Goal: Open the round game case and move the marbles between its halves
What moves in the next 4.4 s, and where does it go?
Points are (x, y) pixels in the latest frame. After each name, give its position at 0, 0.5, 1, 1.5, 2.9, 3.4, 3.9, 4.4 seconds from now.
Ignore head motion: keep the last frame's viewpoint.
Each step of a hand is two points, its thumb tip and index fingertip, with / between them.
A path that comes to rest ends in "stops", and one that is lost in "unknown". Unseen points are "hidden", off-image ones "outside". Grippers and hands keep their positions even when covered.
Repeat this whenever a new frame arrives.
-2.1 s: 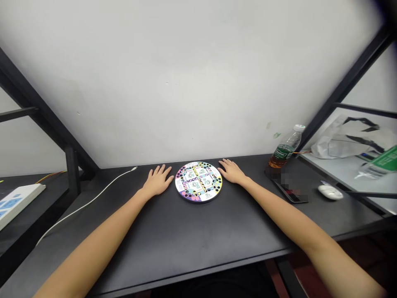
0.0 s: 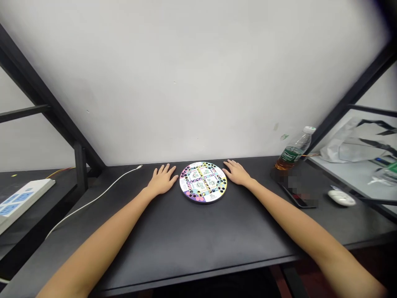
round game case lid with printed board: (203, 182) (203, 182) (202, 182) (209, 176) (235, 173) stops
left hand: (177, 176)/(175, 167) (176, 176)/(174, 167) (182, 171)/(183, 165) (177, 167)/(184, 167) (174, 176)/(181, 170) stops
right hand: (223, 169)/(224, 163) (216, 162)/(216, 164) (201, 158)/(204, 164) (209, 145)/(210, 155) (226, 167)/(232, 169) (206, 177)/(210, 176) (207, 177)/(211, 175) (210, 176)/(211, 178)

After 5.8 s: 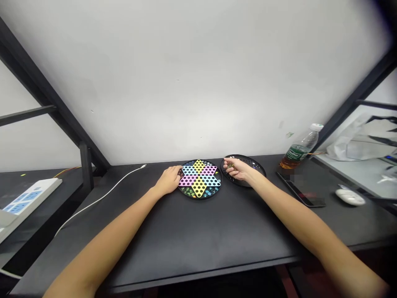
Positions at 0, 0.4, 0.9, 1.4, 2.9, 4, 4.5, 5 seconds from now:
handful of yellow marbles: (231, 168) (234, 164) (239, 158) hidden (237, 156) stops
right hand: (224, 160)/(227, 163) (216, 174)/(216, 175) (232, 153)/(231, 156) (231, 156)/(235, 161) (239, 159)/(238, 161) (236, 159)/(235, 162) (228, 164)/(224, 161) (238, 155)/(236, 153)

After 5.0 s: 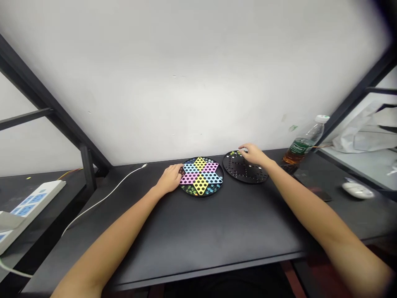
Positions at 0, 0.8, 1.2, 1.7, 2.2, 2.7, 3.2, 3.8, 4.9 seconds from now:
round case base with star checkers board: (201, 176) (201, 177) (204, 183) stops
left hand: (179, 173)/(184, 167) (192, 178)/(185, 179) (195, 179)/(191, 178) (195, 183)/(196, 172) stops
right hand: (240, 151)/(238, 149) (221, 184)/(219, 182) (218, 174)/(220, 177) (216, 173)/(218, 174) (216, 173)/(218, 177) (217, 173)/(220, 177) (217, 173)/(221, 180) (217, 174)/(221, 182) (245, 150)/(248, 154)

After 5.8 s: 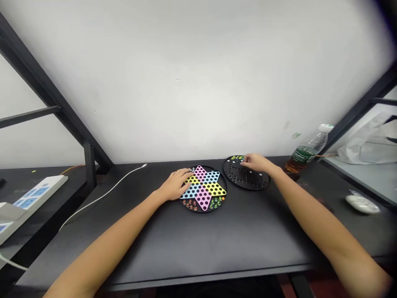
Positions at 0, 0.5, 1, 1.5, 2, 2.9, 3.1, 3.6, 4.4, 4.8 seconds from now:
round case base with star checkers board: (203, 188) (203, 188) (196, 181) (195, 183) stops
handful of green marbles: (216, 202) (216, 202) (216, 202) (216, 202) hidden hidden hidden hidden (236, 162) (263, 159)
left hand: (191, 183)/(194, 175) (190, 183)/(195, 175) (191, 183)/(186, 180) (197, 187)/(190, 184) (197, 188)/(196, 180) stops
right hand: (242, 164)/(245, 164) (244, 163)/(247, 166) (216, 191)/(218, 189) (219, 188)/(216, 183) (211, 179)/(211, 179) (209, 175)/(211, 179) (209, 177)/(212, 182) (209, 179)/(211, 184) (229, 152)/(233, 158) (259, 153)/(260, 157)

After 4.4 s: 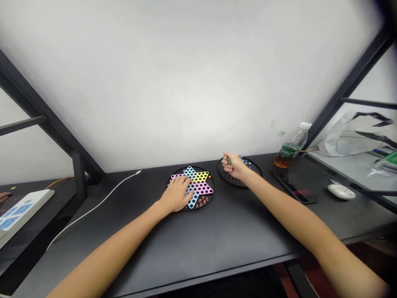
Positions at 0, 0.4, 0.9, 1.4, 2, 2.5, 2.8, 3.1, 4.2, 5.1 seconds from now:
handful of green marbles: (229, 161) (254, 157) hidden hidden hidden hidden hidden hidden (251, 163) (251, 163)
left hand: (193, 190)/(193, 182) (193, 190)/(194, 183) (193, 190)/(193, 184) (193, 190)/(193, 183) (193, 190)/(193, 183) (193, 190)/(194, 183) (193, 190)/(193, 183) (193, 190)/(194, 183) (189, 184)/(188, 182) (187, 184)/(188, 181)
right hand: (222, 153)/(226, 158) (250, 152)/(251, 156) (247, 166)/(253, 169) (247, 162)/(251, 165) (247, 162)/(251, 164) (245, 161)/(249, 162) (246, 160)/(249, 162) (248, 157)/(250, 160) (203, 190)/(207, 190) (207, 184)/(209, 184)

